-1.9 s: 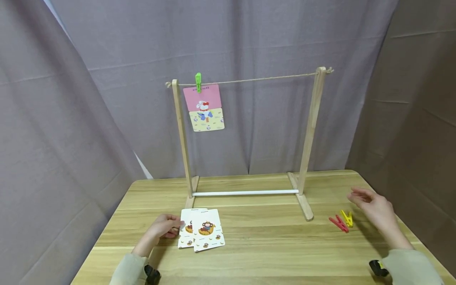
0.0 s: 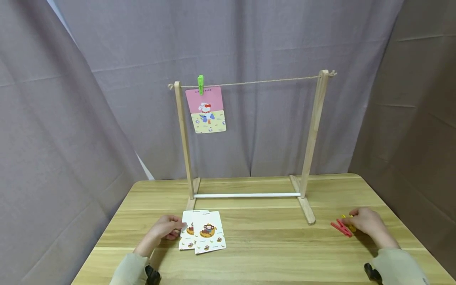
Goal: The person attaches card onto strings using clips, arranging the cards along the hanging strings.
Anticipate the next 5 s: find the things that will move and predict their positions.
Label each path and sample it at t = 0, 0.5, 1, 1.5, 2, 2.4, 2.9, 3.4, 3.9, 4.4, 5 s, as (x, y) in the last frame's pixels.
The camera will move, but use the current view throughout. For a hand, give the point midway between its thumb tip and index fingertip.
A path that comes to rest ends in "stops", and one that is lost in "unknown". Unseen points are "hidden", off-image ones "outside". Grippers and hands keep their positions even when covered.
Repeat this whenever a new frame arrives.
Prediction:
white card with monkey picture: (190, 230) (189, 230) (188, 230) (186, 227) (184, 224) (182, 222) (181, 222) (178, 221) (178, 220) (177, 216) (176, 209)
yellow clothespin: (350, 223) (352, 223) (354, 222) (357, 218) (354, 217) (354, 218) stops
left hand: (193, 224) (192, 226) (190, 226) (187, 223) (184, 220) (181, 218) (180, 217) (177, 216) (177, 215) (176, 212) (175, 205)

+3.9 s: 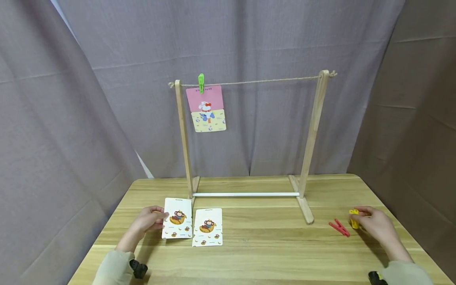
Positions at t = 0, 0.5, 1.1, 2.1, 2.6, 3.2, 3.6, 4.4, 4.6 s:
white card with monkey picture: (177, 219) (176, 215) (175, 208) (174, 200) (172, 196) (171, 189) (171, 185) (181, 177) (185, 175)
yellow clothespin: (354, 219) (353, 218) (356, 216) (351, 209) (350, 208) (350, 205) (349, 201) (345, 191) (342, 189)
left hand: (176, 214) (175, 210) (174, 203) (172, 196) (170, 192) (168, 185) (168, 180) (176, 172) (181, 171)
right hand: (359, 208) (359, 207) (361, 206) (356, 200) (355, 199) (355, 196) (355, 193) (349, 183) (346, 181)

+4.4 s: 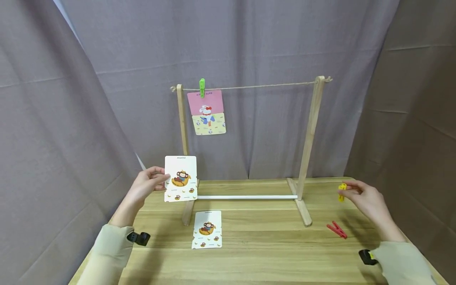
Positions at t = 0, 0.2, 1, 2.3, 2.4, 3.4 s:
white card with monkey picture: (181, 179) (185, 177) (202, 173) (222, 170) (224, 169) (232, 149)
yellow clothespin: (342, 192) (339, 191) (333, 190) (330, 191) stops
left hand: (176, 174) (181, 173) (198, 169) (218, 164) (219, 163) (225, 146)
right hand: (346, 185) (343, 183) (336, 183) stops

